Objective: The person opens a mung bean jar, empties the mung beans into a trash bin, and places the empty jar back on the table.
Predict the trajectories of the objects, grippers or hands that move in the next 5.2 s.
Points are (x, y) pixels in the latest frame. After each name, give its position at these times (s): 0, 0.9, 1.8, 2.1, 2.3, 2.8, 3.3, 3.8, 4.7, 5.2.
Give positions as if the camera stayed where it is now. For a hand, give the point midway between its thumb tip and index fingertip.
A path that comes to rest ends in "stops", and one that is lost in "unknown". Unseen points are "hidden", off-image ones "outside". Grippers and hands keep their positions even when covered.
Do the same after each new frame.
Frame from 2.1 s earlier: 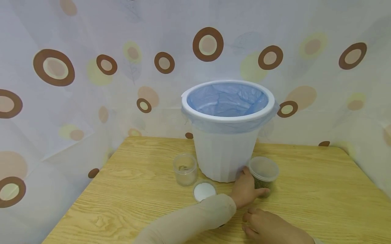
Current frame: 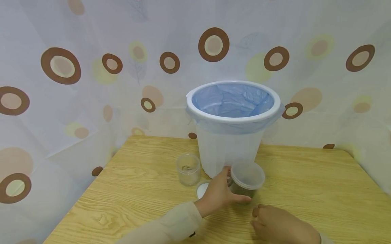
clear plastic mung bean jar: (245, 184) (232, 181) (227, 180) (227, 180) (228, 179) (231, 179) (231, 179) (231, 180) (235, 188) (229, 176)
translucent plastic jar lid: (247, 174) (234, 170) (231, 169) (231, 169) (234, 169) (237, 170) (237, 171) (237, 170) (242, 175) (236, 165)
left hand: (247, 181) (233, 178) (230, 177) (230, 176) (232, 177) (234, 176) (236, 178) (237, 179) (239, 183) (234, 174)
right hand: (256, 222) (252, 201) (247, 164) (240, 164) (236, 165) (235, 165) (234, 165) (234, 166) (239, 172) (238, 160)

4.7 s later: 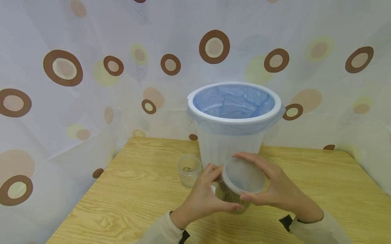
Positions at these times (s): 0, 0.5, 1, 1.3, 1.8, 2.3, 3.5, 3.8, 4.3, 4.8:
clear plastic mung bean jar: (237, 188) (231, 176) (232, 177) (233, 180) (231, 178) (232, 177) (233, 180) (233, 178) (234, 180) (233, 188)
translucent plastic jar lid: (244, 176) (238, 165) (240, 167) (240, 168) (238, 166) (241, 168) (241, 171) (242, 170) (244, 171) (242, 176)
left hand: (241, 184) (236, 174) (237, 176) (237, 179) (236, 178) (236, 177) (237, 182) (235, 179) (237, 181) (235, 186)
right hand: (241, 173) (240, 161) (240, 161) (241, 163) (241, 160) (242, 160) (241, 159) (241, 161) (240, 164) (238, 170)

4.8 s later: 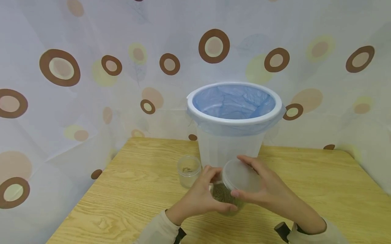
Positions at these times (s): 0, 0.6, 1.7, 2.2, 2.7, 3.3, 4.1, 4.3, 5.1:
clear plastic mung bean jar: (233, 189) (234, 197) (234, 191) (237, 203) (236, 200) (233, 194) (236, 203) (238, 208) (239, 217)
translucent plastic jar lid: (243, 177) (244, 182) (246, 183) (251, 194) (249, 190) (245, 185) (248, 192) (249, 196) (258, 196)
left hand: (235, 187) (236, 190) (236, 189) (239, 201) (239, 196) (235, 192) (237, 200) (238, 202) (237, 208)
right hand: (239, 171) (239, 176) (240, 176) (244, 191) (242, 182) (243, 178) (245, 189) (247, 192) (258, 190)

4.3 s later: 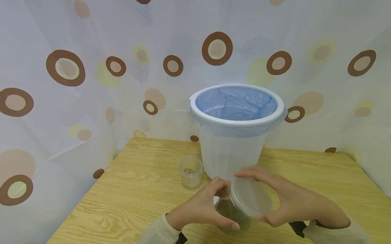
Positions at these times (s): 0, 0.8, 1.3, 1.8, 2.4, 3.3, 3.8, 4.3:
clear plastic mung bean jar: (239, 208) (241, 218) (240, 218) (239, 216) (232, 207) (227, 199) (225, 196) (225, 196)
translucent plastic jar lid: (252, 197) (260, 196) (268, 175) (269, 173) (270, 182) (267, 183) (265, 182) (263, 185)
left hand: (240, 202) (239, 208) (237, 210) (235, 208) (231, 199) (227, 193) (225, 186) (225, 187)
right hand: (250, 193) (260, 190) (266, 169) (269, 165) (271, 176) (269, 177) (268, 177) (267, 182)

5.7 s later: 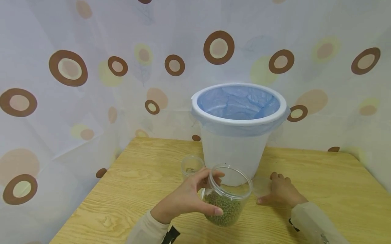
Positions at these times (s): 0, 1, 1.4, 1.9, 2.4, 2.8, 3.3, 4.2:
clear plastic mung bean jar: (227, 195) (226, 195) (225, 195) (223, 194) (218, 183) (204, 165) (187, 129) (193, 83)
left hand: (227, 187) (226, 186) (225, 186) (224, 185) (219, 176) (207, 160) (190, 126) (199, 84)
right hand: (266, 186) (287, 137) (298, 109) (287, 97) (283, 100) stops

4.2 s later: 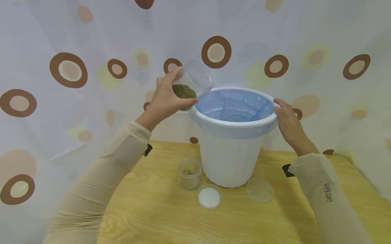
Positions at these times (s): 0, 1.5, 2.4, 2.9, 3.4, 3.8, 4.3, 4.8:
clear plastic mung bean jar: (191, 85) (209, 86) (212, 90) stops
left hand: (197, 86) (215, 88) (217, 91) stops

